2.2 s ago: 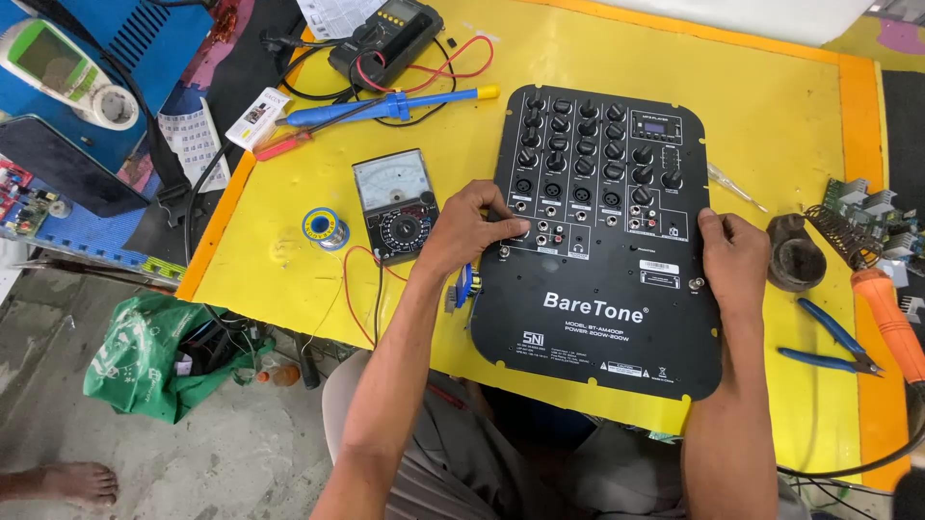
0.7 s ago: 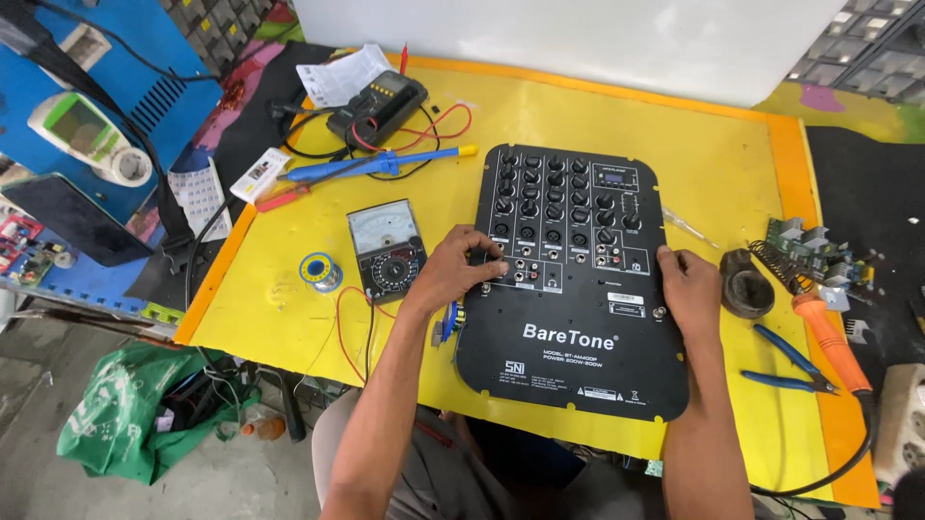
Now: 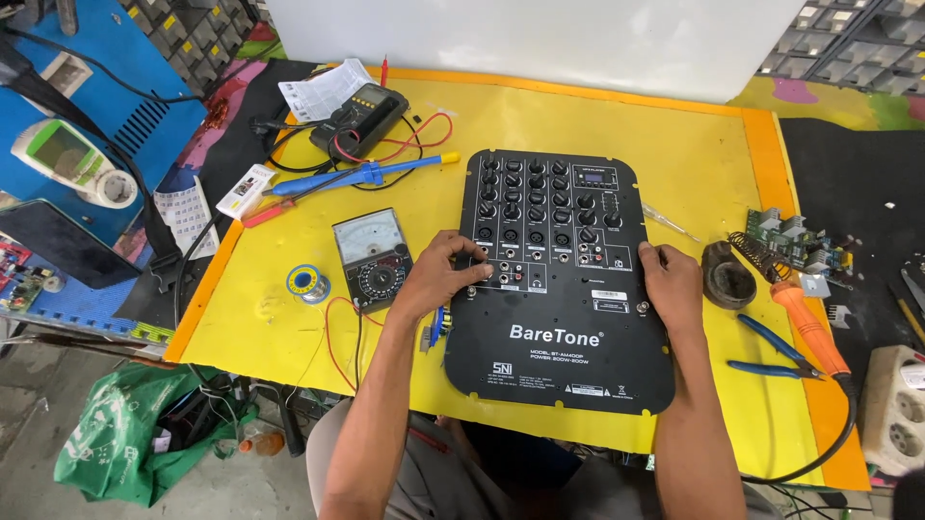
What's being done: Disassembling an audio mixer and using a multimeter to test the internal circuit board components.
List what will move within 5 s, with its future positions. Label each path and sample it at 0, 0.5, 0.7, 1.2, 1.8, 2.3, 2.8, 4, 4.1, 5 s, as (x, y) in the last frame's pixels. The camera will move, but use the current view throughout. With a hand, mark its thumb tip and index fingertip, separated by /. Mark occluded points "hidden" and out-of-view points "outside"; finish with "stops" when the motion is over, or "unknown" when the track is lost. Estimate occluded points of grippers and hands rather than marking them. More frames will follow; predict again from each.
left hand: (490, 272)/(484, 257) (489, 272)/(484, 259) (489, 270)/(484, 259) (490, 271)/(485, 258) (487, 266)/(471, 238) (487, 260)/(475, 241) (490, 271)/(485, 261) stops
right hand: (647, 243)/(643, 264) (648, 242)/(643, 264) (647, 243)/(644, 263) (648, 242)/(644, 263) (647, 246)/(642, 272) (649, 254)/(646, 280) stops

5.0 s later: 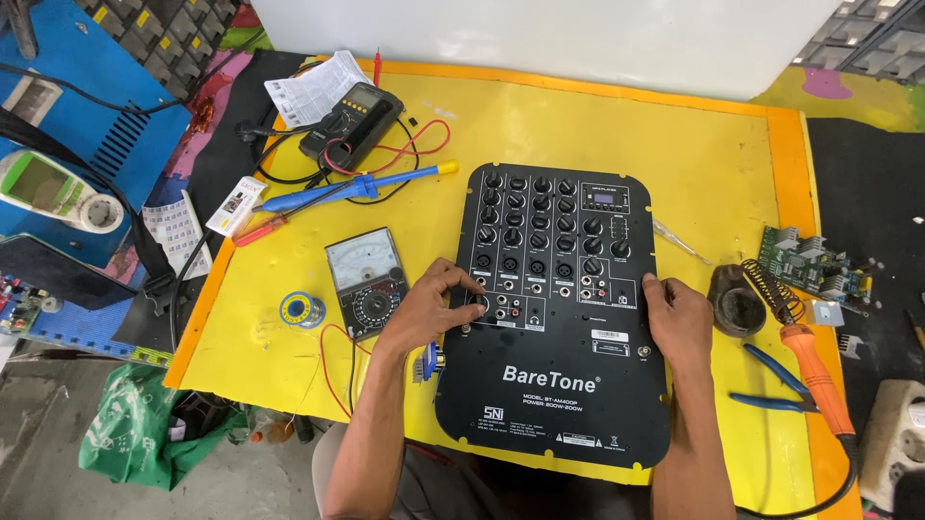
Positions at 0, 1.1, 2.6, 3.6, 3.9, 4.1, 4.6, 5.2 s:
black BareTone audio mixer panel: (555, 315) (556, 316) (554, 310) (644, 281) (646, 291) (654, 293) (605, 278) (516, 308)
green amplifier circuit board with coils and transformer: hidden hidden hidden hidden hidden hidden (692, 442) (570, 435)
left hand: (481, 314)/(482, 294) (483, 315)/(483, 295) (478, 270)/(464, 250) (520, 221)/(517, 214) (554, 207)/(547, 221) (571, 216)/(556, 224) (633, 240)/(656, 259) (595, 300)/(613, 309)
right hand: (653, 276)/(652, 308) (653, 276)/(650, 306) (657, 338)/(640, 359) (784, 344)/(785, 372) (777, 343)/(784, 365) (746, 341)/(769, 372) (580, 395)/(559, 422) (448, 393)/(444, 423)

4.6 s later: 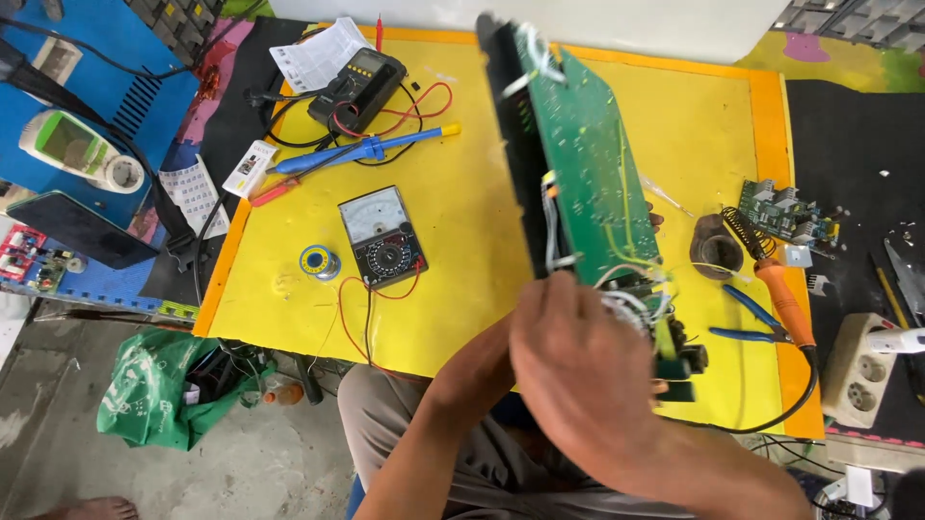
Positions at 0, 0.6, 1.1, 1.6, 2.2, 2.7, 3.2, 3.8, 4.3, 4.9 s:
black BareTone audio mixer panel: (593, 224) (513, 257) (502, 274) (508, 271) (534, 270) (571, 284) (546, 281) (544, 273) (545, 279) (544, 264)
green amplifier circuit board with coils and transformer: (668, 361) (563, 366) (540, 369) (543, 376) (561, 373) (577, 382) (545, 373) (542, 369) (541, 372) (538, 357)
left hand: (619, 197)/(640, 213) (585, 254)/(601, 262) (540, 319)/(553, 320) (510, 345)/(522, 338) (494, 348)/(509, 327) (478, 241)/(503, 244) (470, 237)/(474, 245) (471, 238)/(468, 259) (473, 256)/(453, 242) (474, 250)/(451, 244)
right hand: (571, 311)/(554, 332) (457, 322)/(453, 348) (473, 388)/(489, 380) (555, 431)/(534, 410) (557, 424)/(558, 391) (555, 428)/(566, 428) (514, 411)/(516, 413) (644, 381)/(622, 396) (628, 260)/(642, 251) (623, 250)/(631, 253)

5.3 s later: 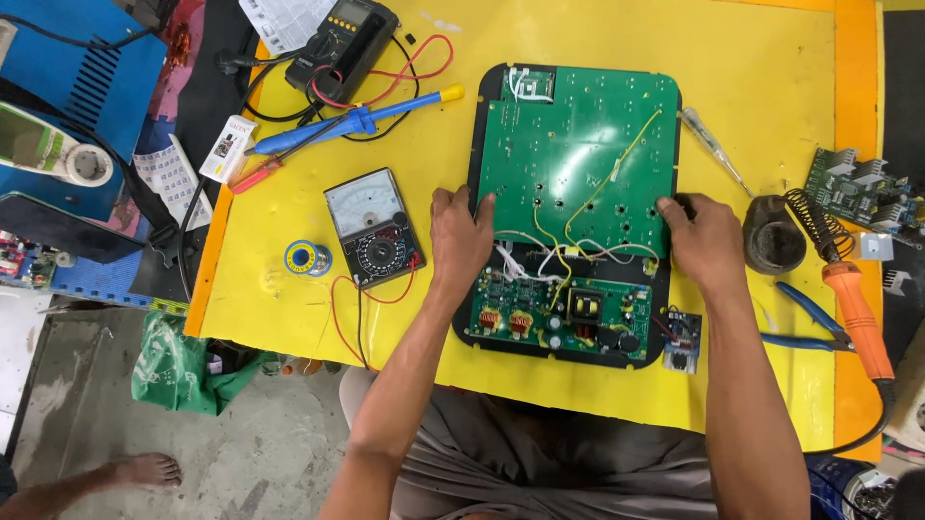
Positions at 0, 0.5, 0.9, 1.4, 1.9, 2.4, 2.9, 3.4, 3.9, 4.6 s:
black BareTone audio mixer panel: (569, 214) (575, 192) (571, 192) (577, 201) stops
red-handled screwdriver: (277, 165) (277, 165) (277, 165) (277, 165) (277, 165) (277, 165) (277, 165) (260, 176) (255, 181) (533, 323)
green amplifier circuit board with coils and transformer: (559, 313) (562, 290) (560, 289) (566, 299) (570, 305) (559, 333) stops
blue desoldering pump with yellow tip: (353, 123) (353, 123) (353, 123) (353, 123) (353, 123) (353, 123) (353, 123) (353, 123) (357, 124) (358, 164)
left hand: (487, 195)/(464, 189) (492, 172)/(469, 165) (475, 222)/(465, 198) (489, 278)/(476, 243) (499, 290)/(479, 253) (503, 315)/(480, 265) (418, 240)/(402, 208) (307, 144)/(305, 126) (305, 142)/(309, 114) (493, 297)/(502, 289)
right hand: (666, 199)/(671, 203) (669, 174)/(676, 180) (656, 281)/(670, 255) (604, 345)/(618, 317) (615, 333)/(623, 307) (614, 332)/(616, 311) (613, 376)/(626, 359) (607, 370)/(619, 359) (609, 373)/(619, 359) (604, 359)/(600, 315)

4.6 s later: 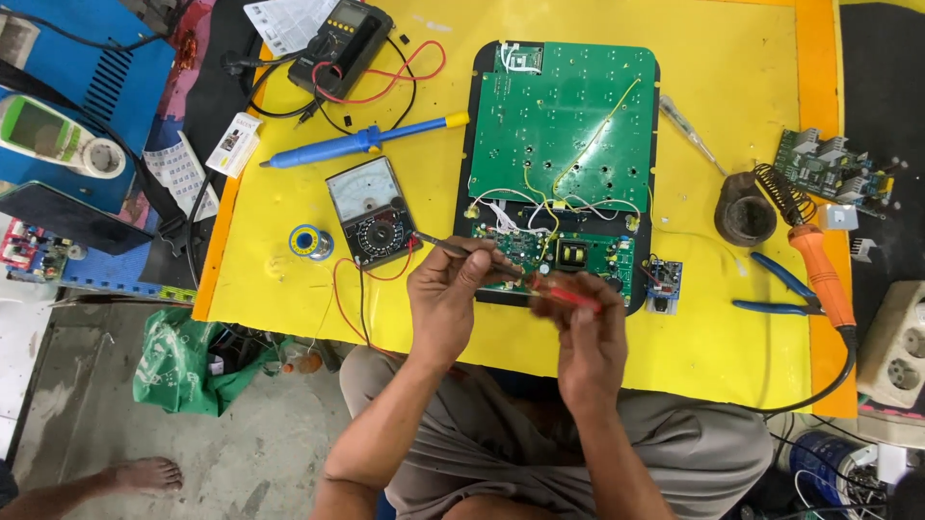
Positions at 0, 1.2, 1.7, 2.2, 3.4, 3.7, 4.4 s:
red-handled screwdriver: (523, 276) (488, 182) hidden hidden hidden (470, 199) (476, 196)
left hand: (486, 255)/(495, 250) (475, 223)/(482, 209) (473, 223)/(482, 208) (483, 215)/(492, 215) (482, 211)/(483, 212) (476, 214)/(480, 209) (477, 217)/(480, 215)
right hand: (590, 313)/(586, 275) (475, 173)/(479, 134) (449, 180)/(470, 160) (445, 192)/(494, 166) (450, 219)/(462, 177) (467, 220)/(465, 152) (465, 204)/(463, 200)

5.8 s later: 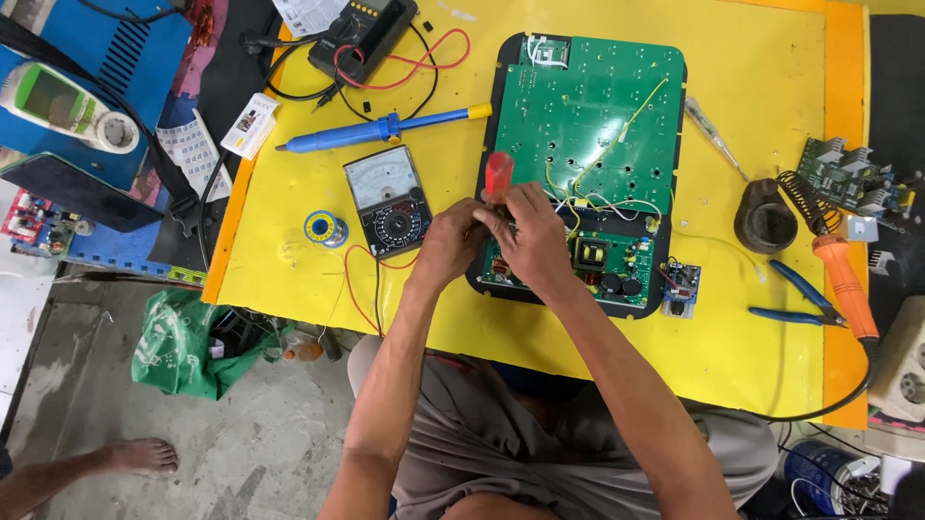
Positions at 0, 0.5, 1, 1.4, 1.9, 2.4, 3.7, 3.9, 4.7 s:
red-handled screwdriver: (497, 192) (497, 193) (741, 253) (726, 276) (702, 278) stops
green amplifier circuit board with coils and transformer: (578, 263) (578, 263) (578, 263) (578, 263) (567, 264) (567, 262) (590, 208) (582, 215) (575, 225)
left hand: (488, 224)/(501, 219) (492, 223)/(504, 214) (485, 222)/(493, 218) (485, 222)/(493, 218) (486, 223)/(495, 216) (484, 225)/(494, 216) (487, 214)/(486, 216) (480, 218)/(479, 223) (475, 204)/(474, 209)
right hand: (485, 204)/(484, 193) (494, 207)/(485, 189) (731, 290)/(734, 279) (730, 309)/(742, 287) (640, 314)/(645, 303) (638, 308)/(646, 298) (693, 190)/(695, 213) (681, 197)/(687, 221) (673, 243)/(672, 270)

